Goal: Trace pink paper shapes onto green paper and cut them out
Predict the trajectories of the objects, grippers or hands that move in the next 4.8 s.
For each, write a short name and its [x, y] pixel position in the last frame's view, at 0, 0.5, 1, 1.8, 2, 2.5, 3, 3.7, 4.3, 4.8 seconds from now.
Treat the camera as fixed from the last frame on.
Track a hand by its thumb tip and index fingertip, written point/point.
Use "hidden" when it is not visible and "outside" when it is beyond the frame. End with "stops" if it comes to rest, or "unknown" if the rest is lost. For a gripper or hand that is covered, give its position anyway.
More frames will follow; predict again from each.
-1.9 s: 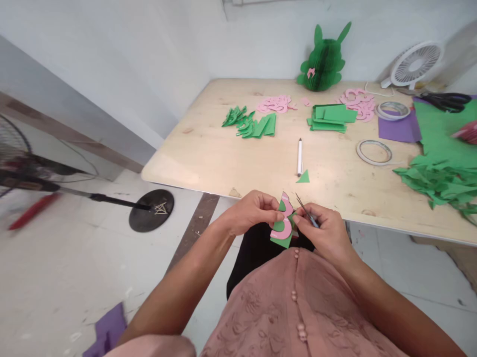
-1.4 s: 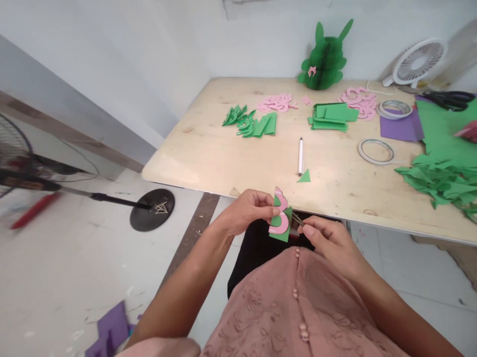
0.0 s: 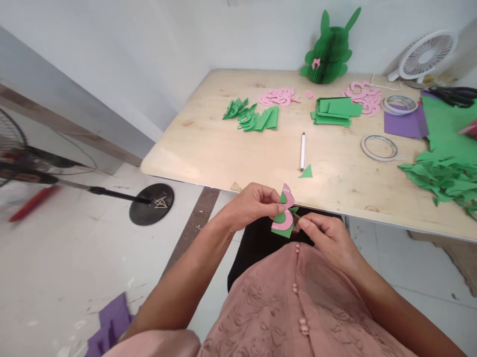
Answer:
green paper with pink template: [284, 211] [284, 212] [283, 213] [283, 210] [285, 210] [291, 212] [291, 215] [290, 219] stops
small thread snips: [298, 220] [297, 220] [297, 220] [302, 213] [306, 207] [308, 210] [307, 211] [306, 214] [306, 213] [302, 223]
left hand: [291, 212]/[281, 214] [291, 212]/[281, 214] [290, 212]/[280, 214] [289, 210]/[279, 212] [290, 208]/[279, 212] [294, 210]/[287, 214] [295, 213]/[290, 217] [297, 217]/[292, 219] [298, 219]/[292, 222] [297, 221]/[287, 225]
right hand: [300, 220]/[296, 235] [299, 221]/[296, 236] [299, 221]/[296, 234] [305, 220]/[300, 229] [307, 213]/[297, 220] [293, 215]/[298, 222] [293, 218]/[298, 223] [292, 222]/[299, 228] [293, 219]/[295, 227] [306, 226]/[312, 247]

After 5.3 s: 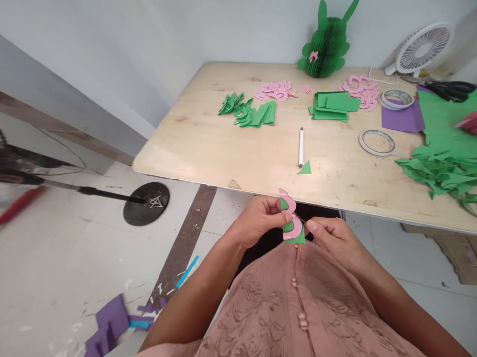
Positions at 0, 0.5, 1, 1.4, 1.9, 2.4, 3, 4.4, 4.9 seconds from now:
small thread snips: [302, 220] [302, 220] [302, 220] [302, 220] [302, 220] [301, 219] [310, 209] [317, 212] [315, 212]
right hand: [305, 221]/[312, 245] [305, 221]/[311, 249] [304, 221]/[305, 244] [304, 221]/[302, 243] [305, 221]/[302, 242] [303, 221]/[301, 241] [314, 213]/[305, 229] [300, 221]/[305, 229] [299, 221]/[304, 228]

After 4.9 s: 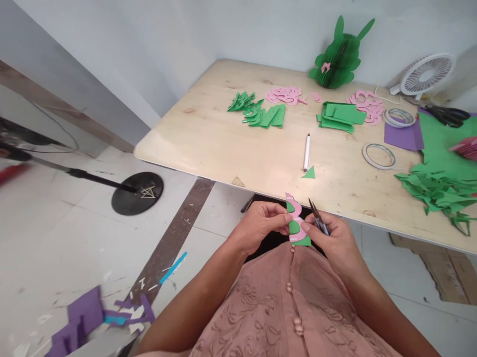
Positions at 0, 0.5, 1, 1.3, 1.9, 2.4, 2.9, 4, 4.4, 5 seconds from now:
small thread snips: [318, 216] [318, 216] [315, 216] [310, 222] stops
left hand: [299, 218]/[291, 224] [310, 225]/[302, 224] [306, 225]/[301, 225] [305, 221]/[299, 224] [307, 219]/[303, 222] [308, 219]/[302, 222] [307, 219]/[301, 222] [308, 219]/[302, 221] stops
right hand: [301, 224]/[306, 232] [303, 225]/[306, 232] [303, 223]/[304, 230] [315, 225]/[315, 247] [314, 226]/[326, 252] [314, 224]/[325, 251] [314, 224]/[325, 251] [313, 224]/[322, 252] [312, 224]/[315, 248] [313, 222]/[313, 246]

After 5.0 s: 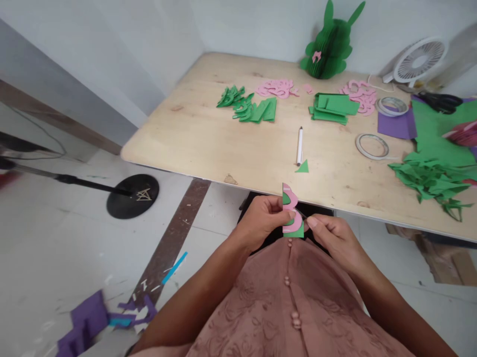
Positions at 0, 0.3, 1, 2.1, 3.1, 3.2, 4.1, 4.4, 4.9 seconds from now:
small thread snips: [304, 219] [304, 219] [304, 220] [303, 219] [303, 219] [304, 219] [318, 210] [318, 210] [320, 202]
left hand: [304, 215]/[298, 216] [304, 215]/[297, 216] [302, 216]/[296, 217] [304, 216]/[296, 216] [301, 217]/[297, 216] [301, 217]/[297, 216] [299, 208]/[295, 209] stops
right hand: [306, 217]/[308, 240] [306, 217]/[310, 238] [305, 216]/[310, 241] [305, 218]/[307, 241] [305, 219]/[304, 238] [305, 218]/[303, 238] [300, 215]/[302, 223] [302, 215]/[304, 223] [304, 210]/[307, 219]

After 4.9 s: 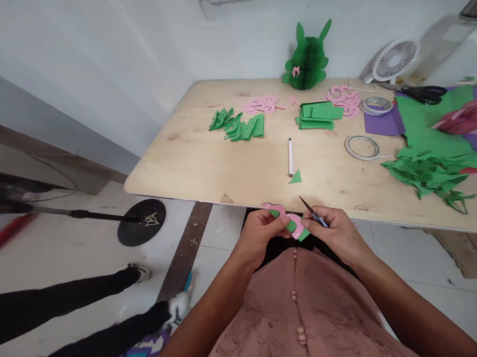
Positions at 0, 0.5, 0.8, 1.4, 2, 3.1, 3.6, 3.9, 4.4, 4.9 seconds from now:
green paper with pink template: [287, 220] [283, 210] [285, 214] [287, 220] [288, 217] [289, 217] [285, 215] stops
small thread snips: [314, 212] [321, 210] [323, 211] [328, 214] [327, 212] [329, 210] [324, 209] [323, 210] [323, 211] [322, 217]
left hand: [294, 219]/[292, 223] [287, 209]/[285, 212] [291, 214]/[291, 218] [295, 223]/[296, 226] [284, 225]/[287, 228] [291, 224]/[294, 228] [288, 221]/[291, 226] stops
right hand: [299, 222]/[304, 231] [300, 217]/[300, 219] [302, 217]/[303, 223] [305, 221]/[309, 230] [305, 219]/[312, 229] [306, 218]/[315, 229] [306, 216]/[311, 226] [305, 216]/[308, 226] [305, 216]/[305, 224] [300, 222]/[301, 230]

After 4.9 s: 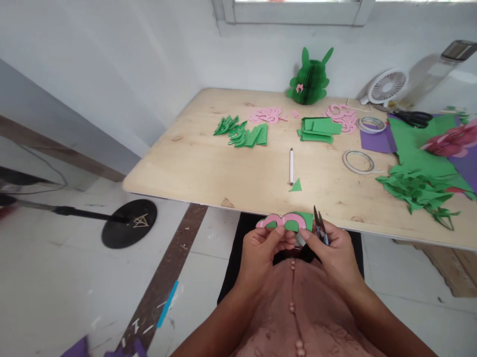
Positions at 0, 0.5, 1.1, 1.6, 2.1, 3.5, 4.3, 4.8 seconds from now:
green paper with pink template: [285, 221] [284, 222] [287, 225] [285, 230] [289, 233] [284, 223] [286, 226] [285, 227]

